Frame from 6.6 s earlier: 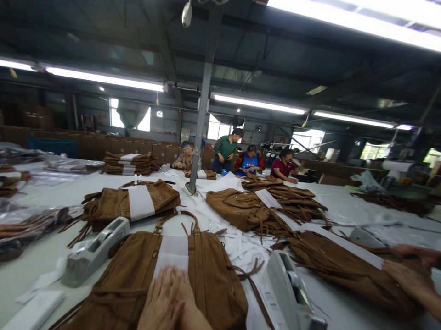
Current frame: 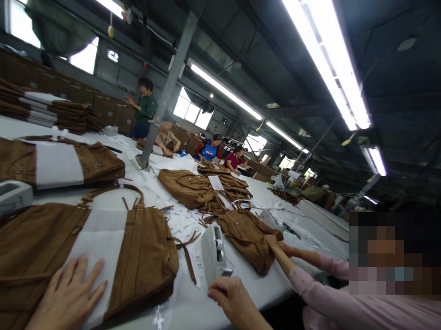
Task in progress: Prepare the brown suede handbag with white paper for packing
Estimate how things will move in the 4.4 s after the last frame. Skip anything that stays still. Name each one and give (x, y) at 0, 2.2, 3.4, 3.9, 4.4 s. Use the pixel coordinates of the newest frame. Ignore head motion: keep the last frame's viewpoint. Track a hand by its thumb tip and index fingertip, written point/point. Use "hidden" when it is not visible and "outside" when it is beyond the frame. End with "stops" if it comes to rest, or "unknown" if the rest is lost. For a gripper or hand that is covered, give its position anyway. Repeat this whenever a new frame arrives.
left hand: (95, 281)/(102, 262) (103, 266)/(107, 252) unknown
right hand: (212, 289)/(210, 301) (96, 233)/(103, 216) (166, 314)/(168, 294) unknown

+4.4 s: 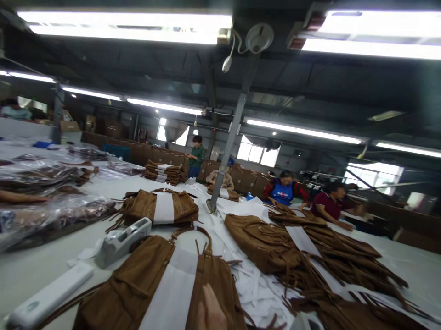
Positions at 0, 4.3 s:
brown suede handbag wrapped with white paper: (169, 291) (180, 292)
left hand: (137, 270)/(135, 267) (220, 311)/outside
right hand: (203, 300)/(201, 286) outside

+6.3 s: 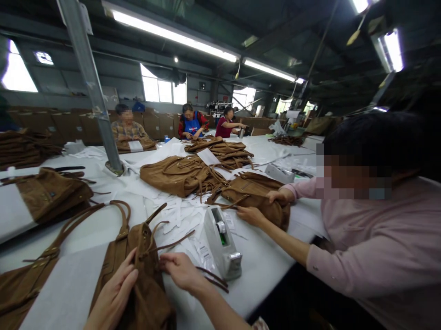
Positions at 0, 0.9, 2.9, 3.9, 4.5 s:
brown suede handbag wrapped with white paper: (76, 289) (73, 300) (70, 302) outside outside
left hand: (135, 269)/(141, 254) (148, 244)/(149, 232) (138, 247)/(140, 242) (133, 288)/(138, 267) outside/(133, 304)
right hand: (162, 256)/(155, 259) outside/(170, 285) (136, 250)/(135, 242) outside (150, 315)/(136, 327)

